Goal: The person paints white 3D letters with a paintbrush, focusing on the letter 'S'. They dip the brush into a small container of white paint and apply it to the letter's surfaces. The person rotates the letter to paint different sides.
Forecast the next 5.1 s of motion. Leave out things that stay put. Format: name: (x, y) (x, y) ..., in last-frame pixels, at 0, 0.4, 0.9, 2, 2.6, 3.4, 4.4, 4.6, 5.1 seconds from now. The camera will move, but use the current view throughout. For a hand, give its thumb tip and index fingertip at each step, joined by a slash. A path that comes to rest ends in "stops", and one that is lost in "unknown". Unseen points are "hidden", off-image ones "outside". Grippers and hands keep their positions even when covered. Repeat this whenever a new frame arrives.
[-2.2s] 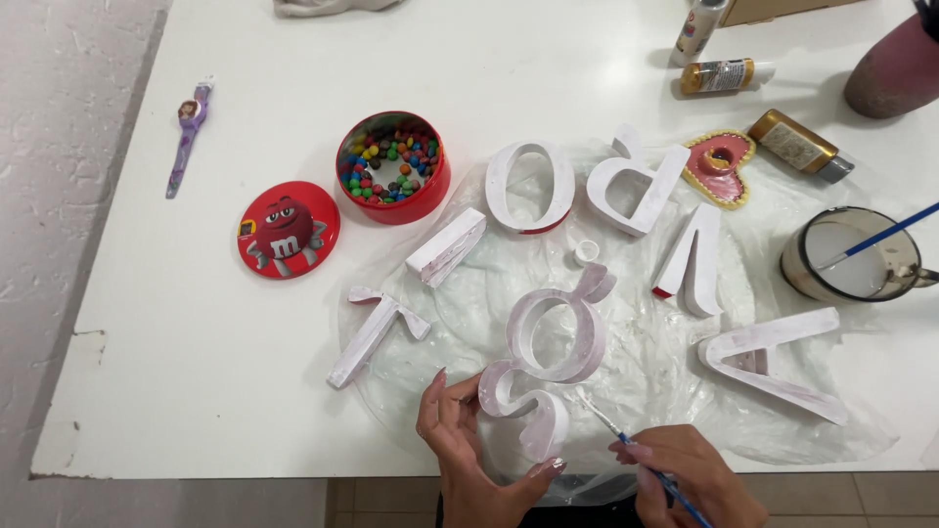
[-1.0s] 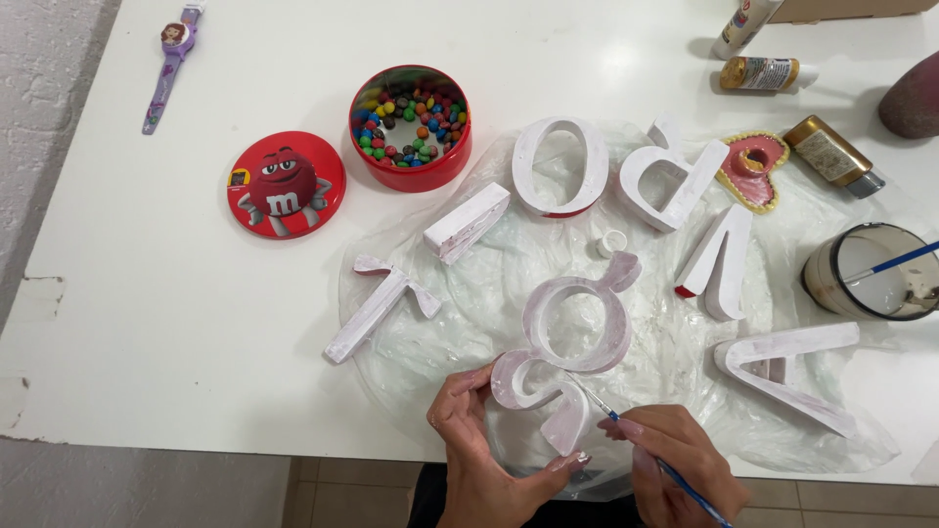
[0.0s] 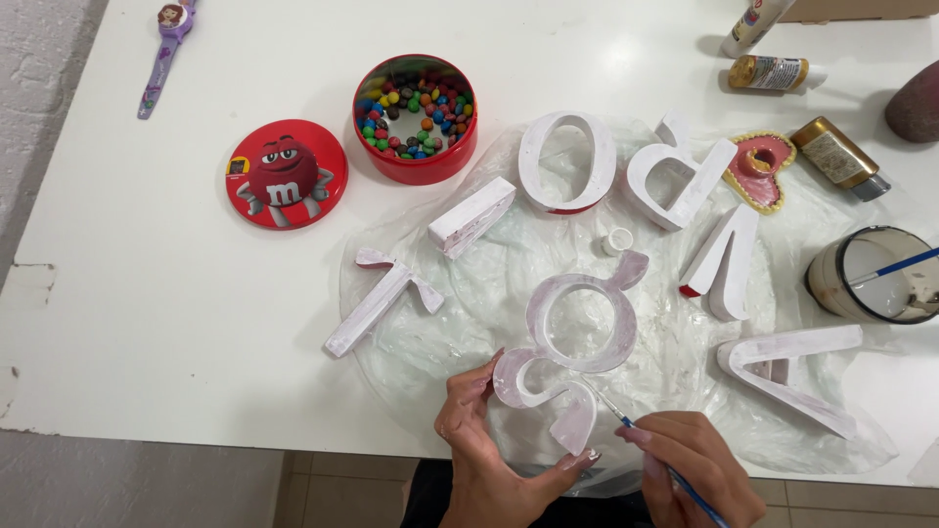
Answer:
blue paintbrush with white paint stains: (662, 459) (701, 457) (601, 460) (601, 458) (606, 456) (652, 459) (681, 470) (669, 471) (704, 474)
left hand: (591, 449)/(484, 382) (588, 452)/(499, 372) (563, 417)/(512, 414) (561, 418)/(517, 417) (568, 419)/(524, 416) (568, 413)/(525, 409) (580, 429)/(498, 383) (580, 428)/(501, 384) (566, 426)/(492, 383)
right hand: (652, 452)/(640, 435) (738, 479)/(721, 459) (585, 447)/(583, 434) (589, 441)/(578, 422) (586, 430)/(580, 416) (633, 434)/(626, 418) (647, 440)/(651, 420) (653, 460)/(660, 437) (657, 437)/(657, 424)

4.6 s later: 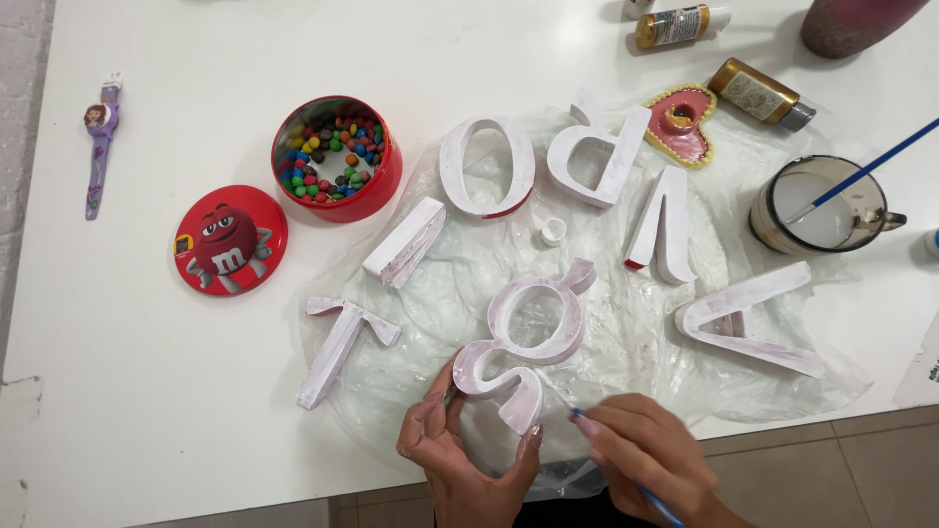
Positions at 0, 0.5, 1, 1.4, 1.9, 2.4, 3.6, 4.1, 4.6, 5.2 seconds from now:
white 3D letter g: (518, 351) (520, 350) (523, 349) (520, 350) (522, 348) (525, 350) (528, 350) (515, 367) (506, 378) (545, 384)
blue paintbrush with white paint stains: (616, 458) (653, 453) (664, 458) (604, 460) (616, 457) (619, 455) (661, 452) (729, 432) (849, 442) (814, 407)
right hand: (602, 449)/(601, 426) (606, 424)/(599, 413) (612, 426)/(599, 419) (588, 440)/(585, 421) (596, 421)/(592, 408) (601, 413)/(599, 400) (594, 417)/(588, 418) (658, 404)/(638, 398) (763, 424)/(724, 409) (754, 400)/(715, 402)

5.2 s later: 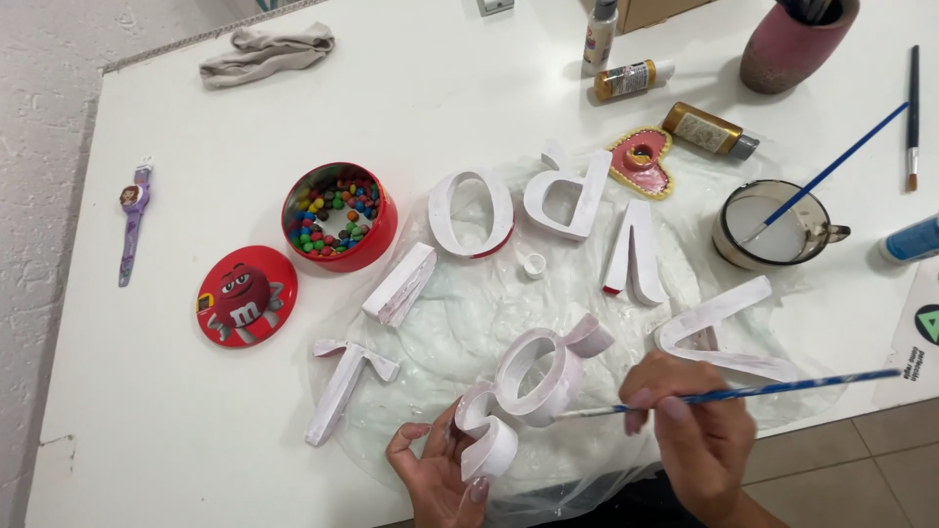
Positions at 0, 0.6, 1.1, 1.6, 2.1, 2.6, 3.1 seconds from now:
white 3D letter g: (519, 402) (512, 401) (511, 399) (507, 398) (543, 395) (534, 390) (532, 390)
blue paintbrush with white paint stains: (726, 395) (633, 479) (685, 468) (626, 477) (652, 261) (571, 234) (636, 242)
left hand: (485, 478)/(432, 434) (489, 475)/(430, 440) (491, 474)/(428, 441) (494, 473)/(426, 444) (546, 472)/(474, 436) (550, 463)/(474, 406) (500, 444)/(449, 365)
right hand: (678, 393)/(648, 398) (613, 462)/(611, 453) (633, 458)/(625, 436) (620, 460)/(607, 446) (608, 267)/(600, 266) (546, 249)/(546, 255) (591, 247)/(586, 257)

